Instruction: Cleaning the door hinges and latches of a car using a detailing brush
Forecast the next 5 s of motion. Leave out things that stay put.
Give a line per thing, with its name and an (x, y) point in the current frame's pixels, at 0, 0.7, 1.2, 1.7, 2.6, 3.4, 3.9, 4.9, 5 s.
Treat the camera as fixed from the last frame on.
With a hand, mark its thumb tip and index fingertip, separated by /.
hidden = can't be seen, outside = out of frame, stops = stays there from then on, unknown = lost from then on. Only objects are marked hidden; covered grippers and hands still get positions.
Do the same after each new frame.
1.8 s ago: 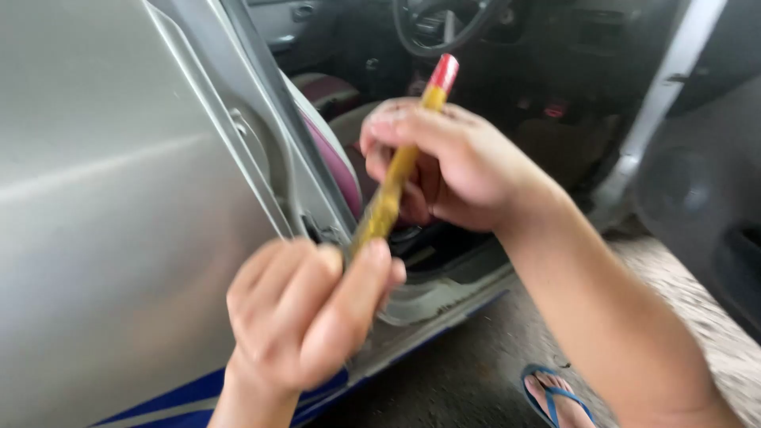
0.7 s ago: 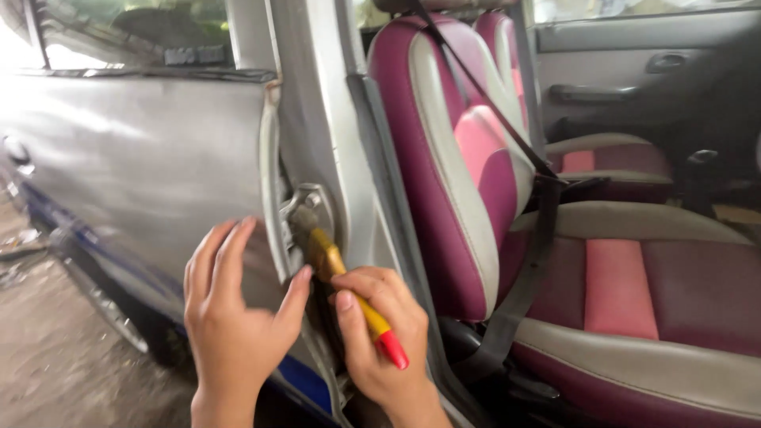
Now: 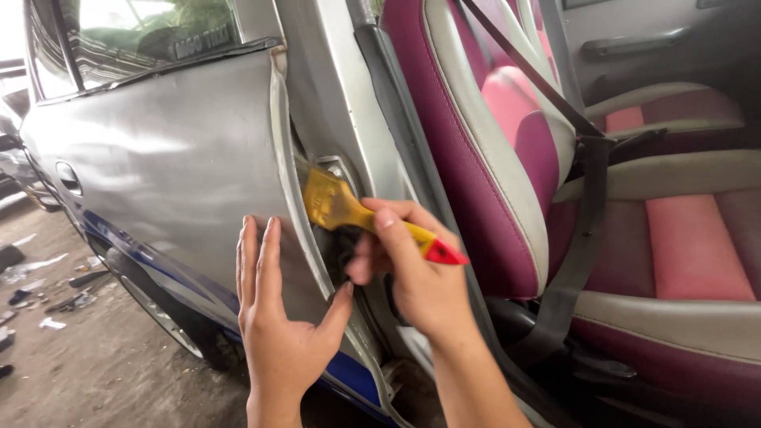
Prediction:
yellow brush with red-tipped handle: (371, 220) (406, 250) (367, 267) (361, 244) (359, 235) (357, 257) (357, 258) (392, 258) (390, 271)
left hand: (343, 283)/(273, 223) (349, 284)/(269, 227) (345, 276)/(266, 230) (344, 287)/(265, 228) (343, 292)/(265, 230) (337, 301)/(274, 231) (336, 291)/(269, 230) (353, 294)/(275, 229) (353, 294)/(270, 228)
right hand: (383, 216)/(364, 210) (398, 244)/(393, 245) (354, 262)/(346, 248) (361, 246)/(356, 230) (357, 253)/(350, 222) (350, 255)/(345, 256) (355, 250)/(350, 254) (377, 242)/(371, 253) (377, 255)/(374, 274)

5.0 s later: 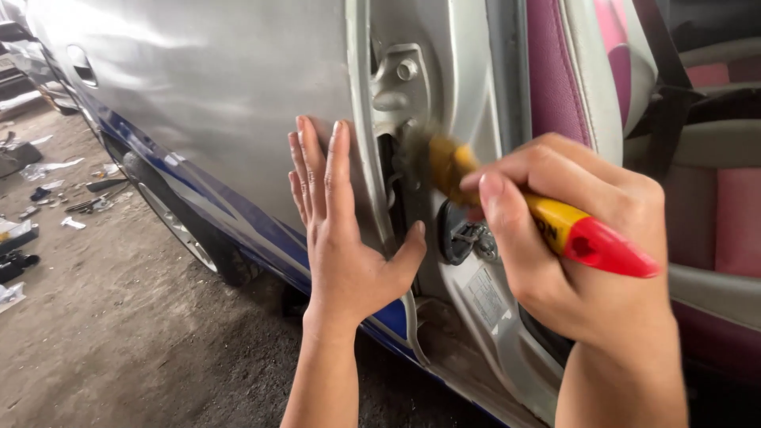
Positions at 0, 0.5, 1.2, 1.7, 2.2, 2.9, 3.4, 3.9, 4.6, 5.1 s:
yellow brush with red-tipped handle: (505, 196) (476, 183) (513, 194) (516, 173) (468, 216) (480, 216) (438, 192) (460, 190) (498, 121) (477, 33)
left hand: (417, 224)/(338, 130) (426, 224)/(345, 132) (422, 222)/(337, 125) (431, 228)/(346, 130) (423, 229)/(341, 130) (421, 234)/(339, 130) (423, 238)/(342, 129) (440, 230)/(344, 132) (442, 238)/(345, 133) (441, 237)/(336, 135)
right hand: (494, 173)/(478, 198) (448, 177)/(446, 172) (481, 161)/(484, 172) (492, 142)/(490, 165) (413, 191)/(432, 175) (444, 193)/(444, 165) (400, 176)/(405, 165) (415, 157)/(416, 147) (442, 122)/(446, 116) (430, 58)/(441, 49)

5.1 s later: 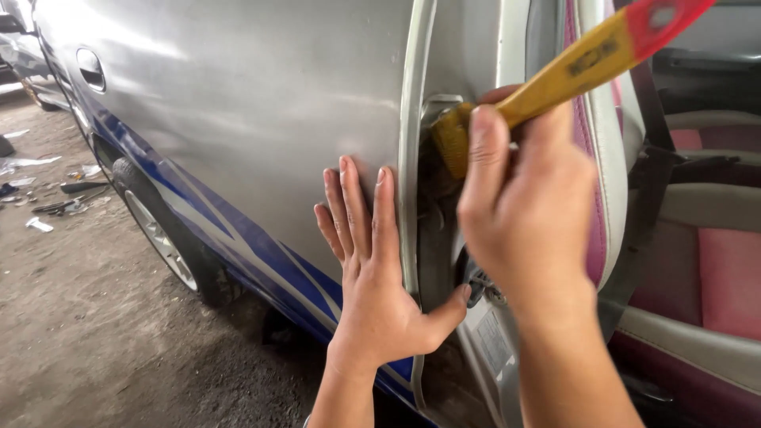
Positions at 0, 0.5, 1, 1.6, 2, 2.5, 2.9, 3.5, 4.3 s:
yellow brush with red-tipped handle: (535, 97) (494, 111) (503, 105) (508, 123) (549, 182) (507, 96) (492, 98) (492, 92) (456, 73)
left hand: (468, 281)/(380, 174) (460, 290)/(372, 171) (460, 292)/(375, 172) (461, 291)/(375, 172) (471, 287)/(379, 171) (462, 287)/(374, 170) (444, 293)/(364, 172) (458, 296)/(367, 174) (452, 296)/(361, 175)
right hand: (488, 114)/(496, 107) (452, 143)/(475, 145) (446, 131)/(452, 120) (462, 139)/(458, 144) (501, 184)/(505, 161) (449, 139)/(491, 99) (437, 163)/(483, 109) (440, 166)/(468, 119) (425, 159)/(433, 120)

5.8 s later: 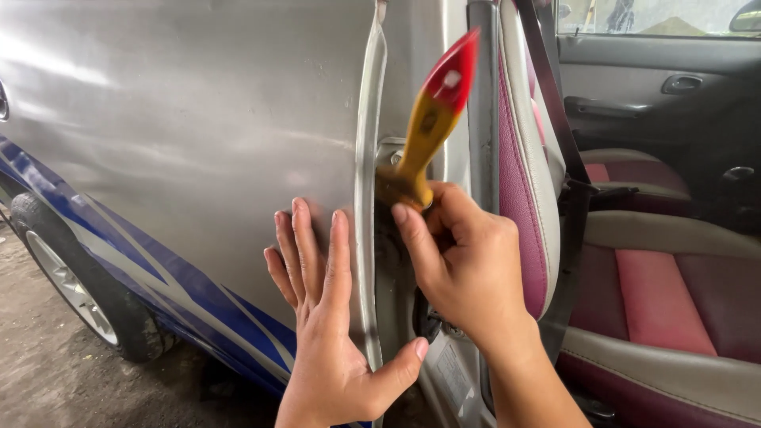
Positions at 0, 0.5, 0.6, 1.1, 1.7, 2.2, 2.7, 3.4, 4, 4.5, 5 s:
yellow brush with red-tipped handle: (421, 145) (457, 133) (478, 127) (479, 145) (423, 140) (438, 151) (439, 193) (426, 207) (445, 185) (448, 200) (461, 176)
left hand: (427, 343)/(335, 217) (418, 341)/(329, 218) (419, 341)/(325, 220) (419, 346)/(326, 219) (411, 347)/(319, 216) (415, 351)/(325, 220) (425, 352)/(334, 222) (424, 353)/(330, 227) (419, 339)/(331, 222) (422, 332)/(335, 223) (423, 339)/(335, 225)
right hand: (404, 212)/(412, 204) (418, 204)/(436, 228) (418, 193)/(434, 211) (427, 206)/(448, 241) (397, 215)/(415, 209) (402, 220)/(414, 219) (407, 241)/(426, 255) (402, 244)/(423, 266) (418, 236)/(436, 246) (412, 249)/(407, 216) (433, 237)/(440, 216)

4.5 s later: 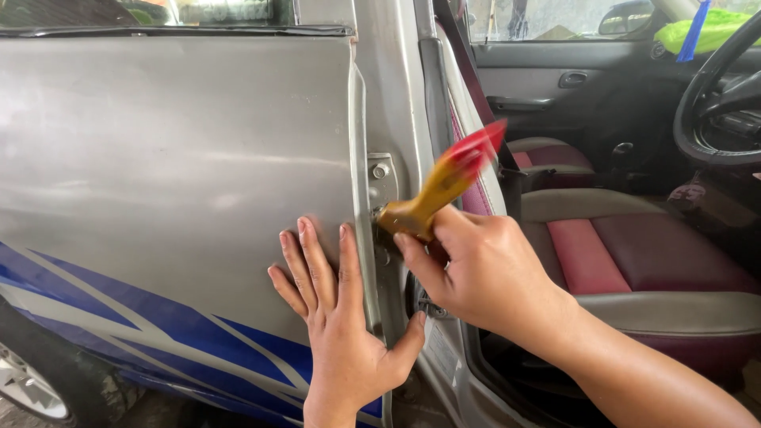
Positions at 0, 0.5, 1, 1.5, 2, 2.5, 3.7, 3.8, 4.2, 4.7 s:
yellow brush with red-tipped handle: (430, 196) (436, 176) (434, 206) (448, 150) (407, 152) (450, 160) (443, 217) (431, 199) (402, 159) (401, 77)
left hand: (423, 309)/(341, 229) (424, 315)/(342, 230) (399, 330)/(342, 228) (399, 330)/(343, 232) (399, 334)/(341, 230) (409, 338)/(348, 233) (410, 337)/(368, 231) (414, 341)/(368, 234) (428, 329)/(364, 236) (412, 338)/(363, 226)
right hand: (408, 240)/(399, 214) (421, 229)/(423, 211) (415, 258)/(449, 266) (418, 203)/(425, 208) (378, 208)/(395, 195) (416, 207)/(436, 232) (426, 239)/(422, 238) (417, 215)/(417, 219) (395, 190)/(423, 207) (383, 121)/(380, 135)

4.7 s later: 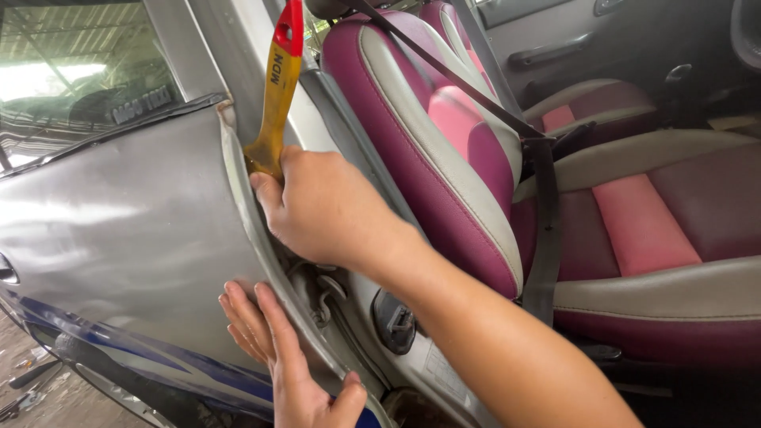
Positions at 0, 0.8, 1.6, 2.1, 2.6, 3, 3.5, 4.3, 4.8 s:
yellow brush with red-tipped handle: (272, 125) (275, 146) (267, 119) (278, 109) (283, 151) (291, 158) (336, 201) (384, 280) (385, 267)
right hand: (259, 178)/(279, 184) (274, 197)/(317, 217) (261, 178)/(287, 176) (265, 154)/(292, 169) (278, 208)/(316, 233) (269, 205)/(289, 228) (326, 254)/(327, 234) (367, 293)/(377, 275) (387, 267)/(391, 246)

